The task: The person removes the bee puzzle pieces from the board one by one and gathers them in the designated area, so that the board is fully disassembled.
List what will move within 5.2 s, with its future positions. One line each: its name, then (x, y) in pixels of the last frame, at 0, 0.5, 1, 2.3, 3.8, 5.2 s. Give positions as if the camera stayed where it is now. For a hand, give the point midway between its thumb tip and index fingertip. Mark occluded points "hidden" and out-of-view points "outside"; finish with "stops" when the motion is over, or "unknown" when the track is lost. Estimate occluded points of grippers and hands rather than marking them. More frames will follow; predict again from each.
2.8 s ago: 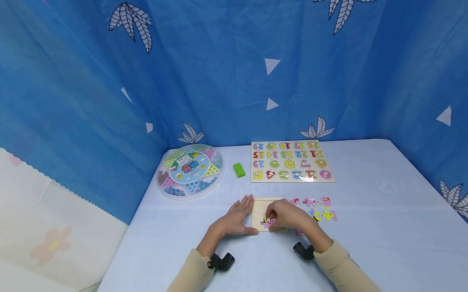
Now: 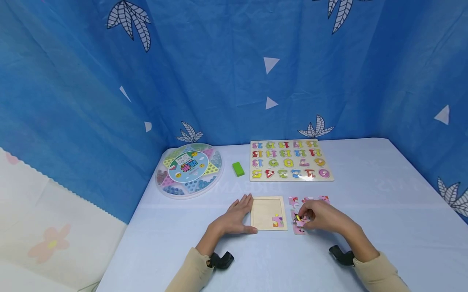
pink puzzle piece with black bee antennae: (301, 221) (315, 225) (318, 227) (317, 229) hidden hidden
right hand: (302, 226) (315, 231) (318, 233) (318, 235) (277, 225) (276, 226)

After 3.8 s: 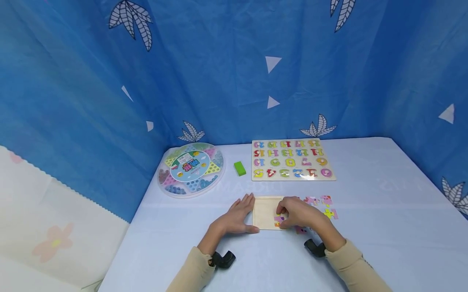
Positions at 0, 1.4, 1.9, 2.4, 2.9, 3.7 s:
pink corner puzzle piece with orange patch: (279, 221) (278, 220) (284, 220) (298, 219) (314, 222) (333, 226)
right hand: (279, 224) (278, 225) (284, 224) (299, 223) (314, 224) (334, 229)

